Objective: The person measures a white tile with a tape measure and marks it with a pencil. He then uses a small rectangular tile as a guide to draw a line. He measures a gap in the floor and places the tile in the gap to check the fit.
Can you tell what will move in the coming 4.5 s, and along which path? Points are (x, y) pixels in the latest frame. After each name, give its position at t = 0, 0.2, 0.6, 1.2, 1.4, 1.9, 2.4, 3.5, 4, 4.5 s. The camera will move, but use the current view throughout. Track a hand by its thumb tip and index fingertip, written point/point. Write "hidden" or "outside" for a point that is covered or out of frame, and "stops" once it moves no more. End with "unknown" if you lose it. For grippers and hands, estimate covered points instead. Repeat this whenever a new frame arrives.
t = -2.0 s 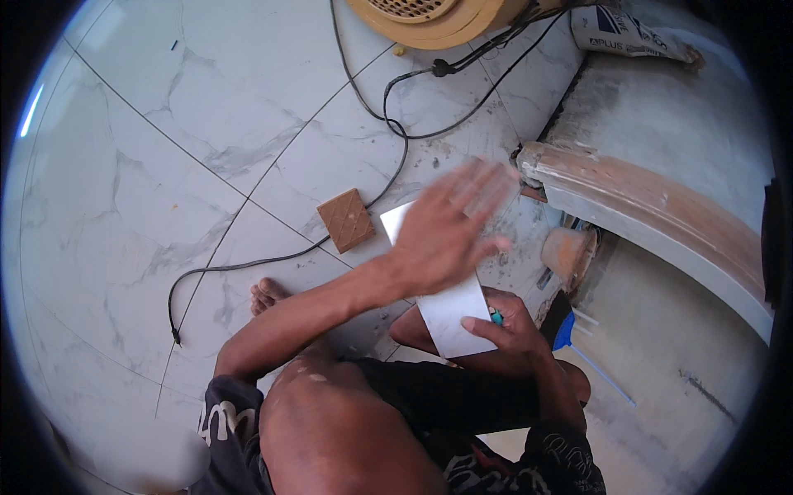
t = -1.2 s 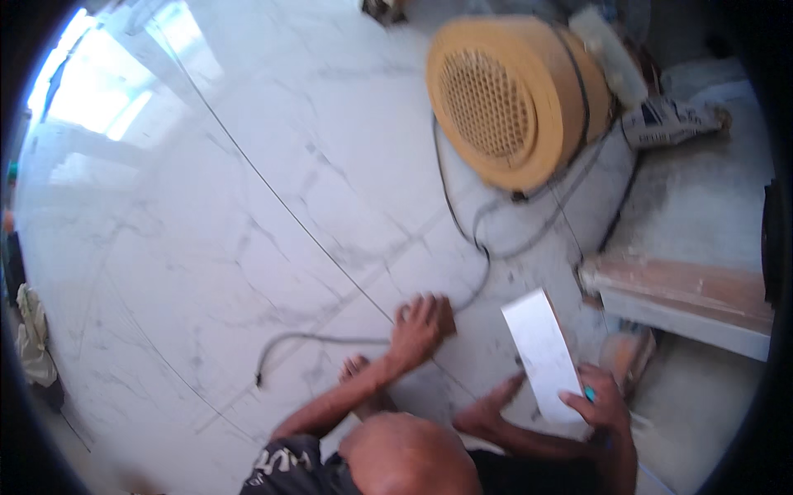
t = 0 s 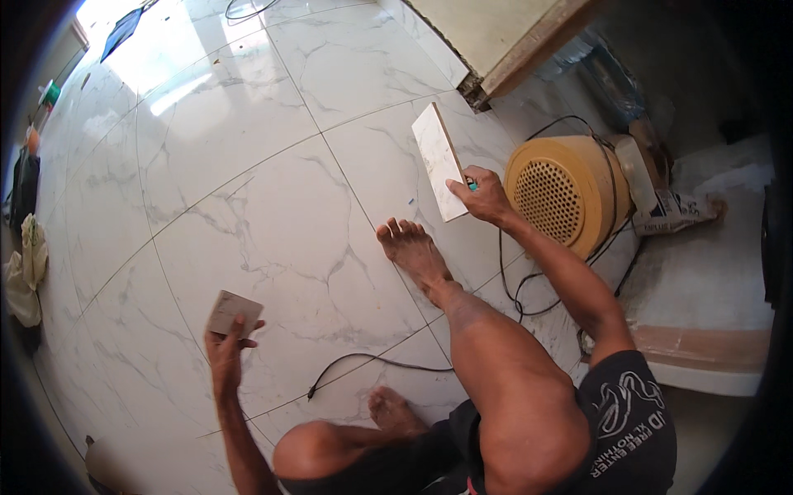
long white rectangular tile: (440, 161) (432, 152) (427, 145) (431, 146) (432, 149) (429, 157) (436, 160) (432, 148) stops
small square tile with brown back: (235, 316) (175, 308) (126, 291) (339, 44) (400, 43) (409, 32) (430, 80) (455, 69) (464, 77) (465, 78)
teal and pink tape measure: (472, 186) (458, 170) (454, 162) (453, 174) (452, 182) (451, 199) (444, 206) hidden hidden hidden
short pencil: hidden hidden hidden hidden hidden hidden hidden (452, 191) (454, 192) (468, 215)
left hand: (238, 315)/(238, 306) (180, 312)/(180, 306) (138, 286)/(123, 287) (352, 76)/(314, 60) (385, 84)/(375, 55) (384, 61)/(400, 43) (410, 115)/(418, 91) (450, 115)/(451, 84) (463, 118)/(455, 90) (463, 117)/(455, 87)
right hand: (451, 184)/(457, 185) (438, 168)/(443, 171) (434, 161)/(438, 169) (434, 172)/(441, 181) (433, 179)/(440, 188) (430, 195)/(446, 204) (431, 201)/(444, 211) (441, 194)/(450, 204) (445, 192)/(445, 203) (459, 213)/(458, 223)

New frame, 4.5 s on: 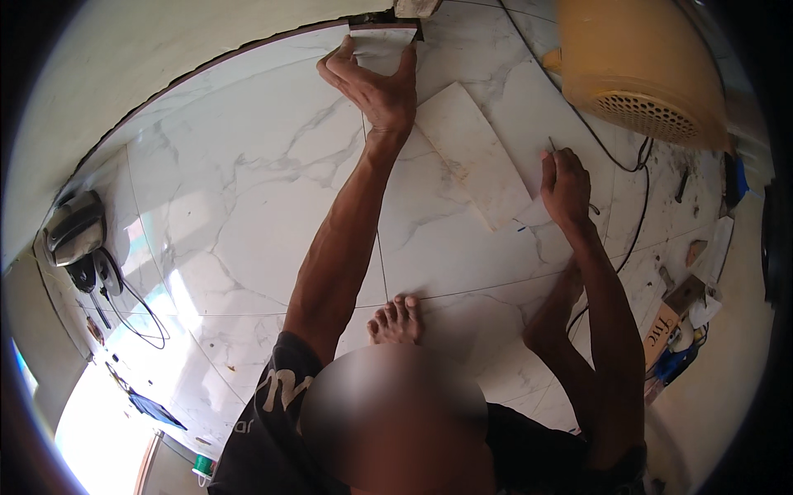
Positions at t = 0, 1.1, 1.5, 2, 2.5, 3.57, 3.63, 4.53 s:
short pencil: (551, 145) (567, 128) (574, 134) hidden hidden hidden hidden hidden
left hand: (413, 51)/(349, 40) (411, 51)/(354, 44) (409, 46)/(355, 42) (412, 49)/(355, 41) (416, 45)/(359, 42) (349, 86)/(323, 74) (348, 84)/(323, 73) (358, 39)/(349, 21)
right hand: (546, 155)/(553, 165) (547, 143)/(555, 144) (544, 151)/(559, 143) (549, 161)/(579, 149) (412, 55)/(435, 38) (409, 49)/(407, 47) (406, 46)/(407, 45) (395, 40)/(399, 33)

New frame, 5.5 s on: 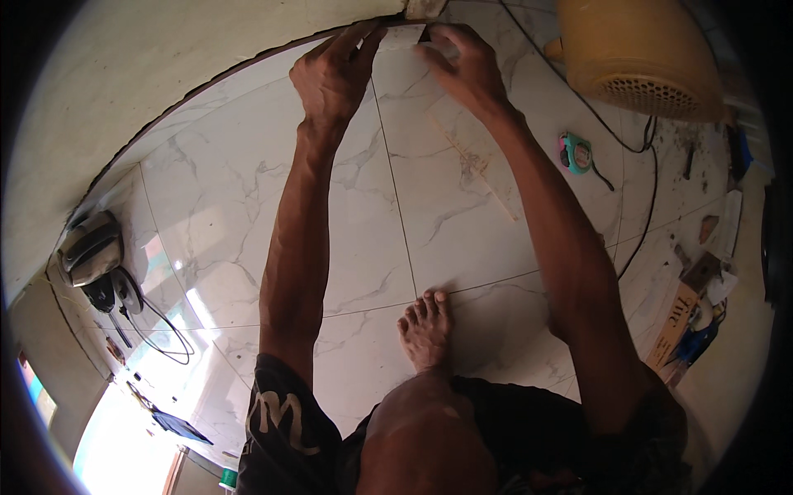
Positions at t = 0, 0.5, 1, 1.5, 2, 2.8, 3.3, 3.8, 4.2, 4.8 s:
teal and pink tape measure: (575, 152) (575, 152) (575, 152) (578, 154) (581, 155) (458, 80) (436, 66) (443, 65) (474, 62) (519, 70)
short pencil: hidden (458, 205) (473, 217) stops
left hand: (381, 34)/(373, 22) (380, 36)/(371, 27) (388, 43)/(386, 28) (412, 68)/(384, 24) (407, 61)/(387, 23) (400, 45)/(383, 28) (414, 49)/(410, 48) (420, 58)/(408, 54) (415, 50)/(411, 52) (407, 44)/(404, 45)
right hand: (429, 48)/(430, 33) (474, 230)/(466, 208) (573, 176)/(593, 158) (566, 156)/(595, 140) (571, 154)/(590, 143) (429, 78)/(443, 72) (404, 98)/(430, 52) (410, 105)/(436, 47) (443, 87)/(462, 46) (504, 65)/(500, 53)

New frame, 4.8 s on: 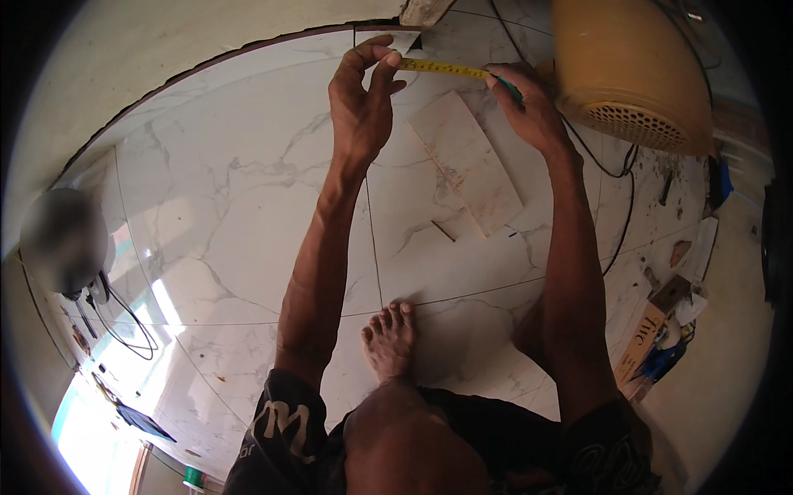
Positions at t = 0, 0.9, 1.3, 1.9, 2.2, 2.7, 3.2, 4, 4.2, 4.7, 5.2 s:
small square tile with brown back: (390, 41) (380, 46) (374, 45) (387, 48) (388, 49) (391, 48) (389, 45) (390, 43) (388, 43) stops
teal and pink tape measure: (507, 89) (531, 132) (529, 149) (529, 158) (545, 131) (551, 126) (548, 102) (543, 104) (530, 90) (513, 79) (501, 83)
left hand: (397, 51)/(393, 52) (406, 57)/(369, 39) (405, 54)/(348, 37) (414, 53)/(355, 39) (418, 55)/(356, 42) (415, 56)/(358, 40) (418, 53)/(356, 42) (419, 51)/(360, 40) (418, 50)/(359, 39) (411, 54)/(358, 39) (409, 55)/(360, 45)
right hand: (491, 81)/(488, 68) (522, 118)/(517, 107) (522, 137)/(517, 129) (519, 139)/(515, 131) (532, 110)/(529, 101) (535, 114)/(533, 102) (533, 90)/(530, 78) (527, 93)/(526, 81) (513, 79)/(512, 66) (500, 72)/(494, 56) (491, 77)/(483, 64)

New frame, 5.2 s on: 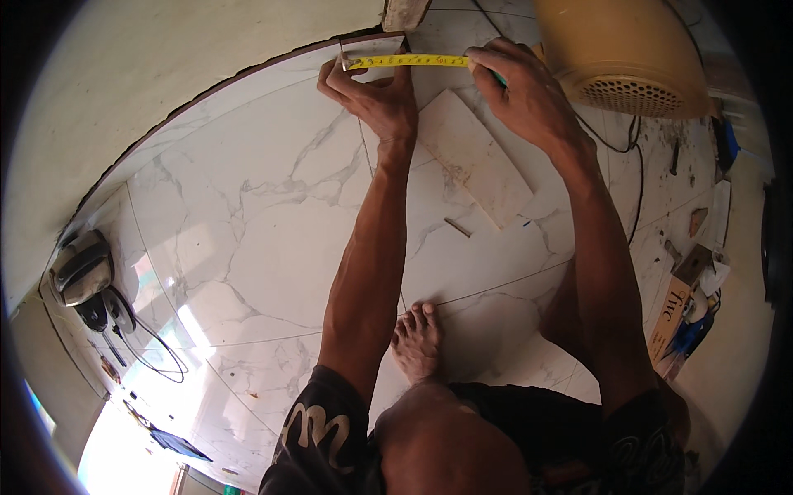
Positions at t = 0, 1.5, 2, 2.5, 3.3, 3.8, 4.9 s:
teal and pink tape measure: (493, 74) (493, 40) (487, 42) (487, 41) (491, 51) (488, 50) (479, 45)
right hand: (483, 70)/(473, 57) (475, 36)/(468, 29) (472, 37)/(464, 31) (472, 36)/(463, 25) (474, 40)/(465, 27) (469, 39)/(462, 25) (461, 49)/(456, 33)

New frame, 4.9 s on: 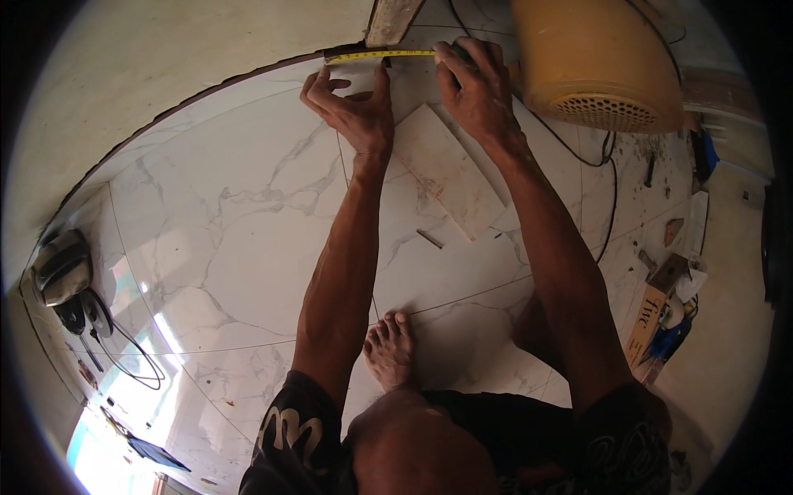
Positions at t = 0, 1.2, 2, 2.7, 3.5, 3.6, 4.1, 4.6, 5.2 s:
small square tile with brown back: (356, 68) (358, 70) (356, 72) (356, 71) (358, 71) (358, 71) (357, 73) (358, 92) (310, 181)
teal and pink tape measure: (456, 62) (457, 74) (456, 77) (454, 71) (460, 74) (460, 73) (478, 80) (496, 92) (447, 85)
left hand: (383, 73)/(328, 65) (386, 71)/(329, 64) (386, 75)/(329, 69) (383, 72)/(326, 65) (385, 72)/(330, 65) (384, 71)/(327, 64) (388, 71)/(332, 66) (392, 89)/(324, 84) (334, 188)/(279, 178)
right hand: (439, 66)/(435, 50) (443, 65)/(437, 51) (442, 68)/(438, 52) (441, 64)/(435, 48) (445, 62)/(439, 48) (445, 63)/(438, 48) (461, 71)/(456, 53) (476, 82)/(473, 69) (436, 81)/(429, 75)

